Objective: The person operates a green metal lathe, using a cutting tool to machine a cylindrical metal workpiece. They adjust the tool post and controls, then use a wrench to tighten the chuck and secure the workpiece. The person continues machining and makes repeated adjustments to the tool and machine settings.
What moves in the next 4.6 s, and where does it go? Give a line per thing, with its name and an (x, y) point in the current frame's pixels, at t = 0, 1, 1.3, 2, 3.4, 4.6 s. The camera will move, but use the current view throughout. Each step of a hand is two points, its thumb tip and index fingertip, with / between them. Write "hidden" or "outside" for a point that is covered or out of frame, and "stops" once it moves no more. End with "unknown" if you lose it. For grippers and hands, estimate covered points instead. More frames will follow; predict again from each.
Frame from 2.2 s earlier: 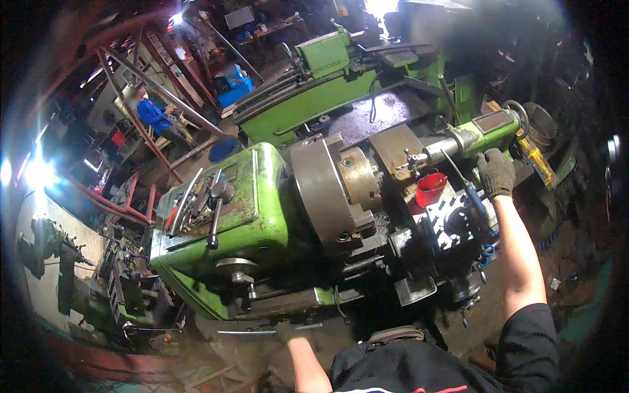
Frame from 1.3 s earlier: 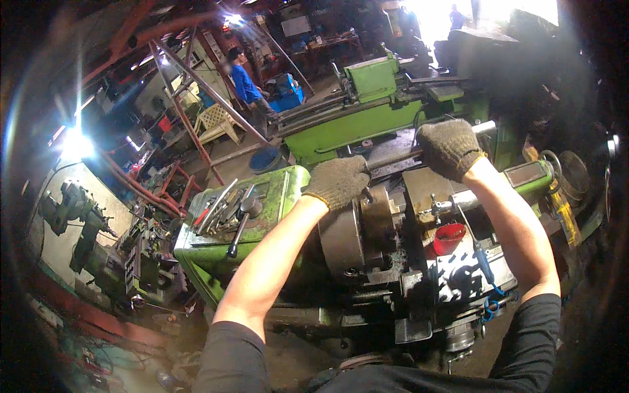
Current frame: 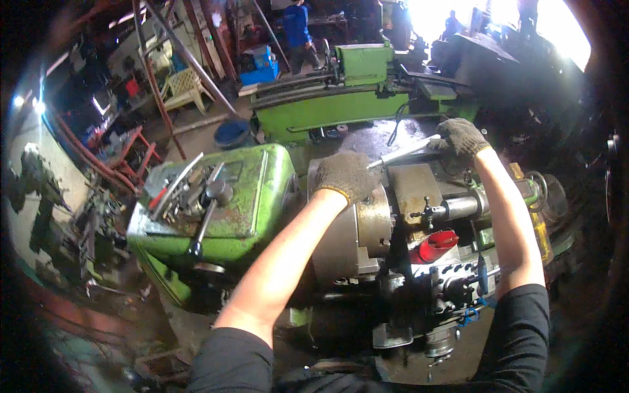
chuck wrench with long steel handle: (398, 154) (379, 135) (397, 142) (180, 284) (176, 181) (176, 181)
steel gear lever with black knob: (206, 218) (206, 218) (206, 218) (206, 218) (209, 207) (225, 212)
left hand: (379, 172)/(363, 168) (347, 164)/(334, 158) (360, 168)/(350, 163) (234, 317)/(235, 308) (197, 222)/(185, 228) (309, 320)/(317, 325)
right hand: (433, 142)/(444, 135) (430, 141)/(445, 128) (461, 160)/(466, 139) (503, 223)/(507, 225) (489, 235)/(493, 239) (495, 233)/(501, 237)

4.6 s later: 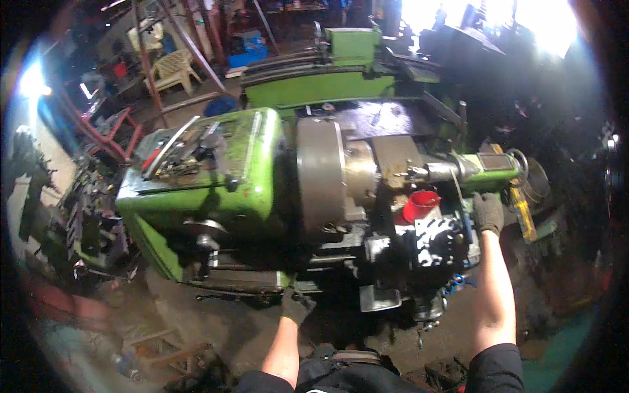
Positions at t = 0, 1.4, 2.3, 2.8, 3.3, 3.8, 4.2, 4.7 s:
small oil brush: hidden (423, 205) (435, 198) (443, 201) (421, 170) (411, 171) stops
left hand: (297, 291)/(305, 295) (260, 176)/(259, 160) (264, 172)/(262, 157) stops
right hand: (476, 196)/(483, 202) (434, 207)/(437, 203) (450, 191)/(450, 188) (461, 192)/(459, 193) (441, 164)/(438, 161) (429, 170)/(424, 161) stops

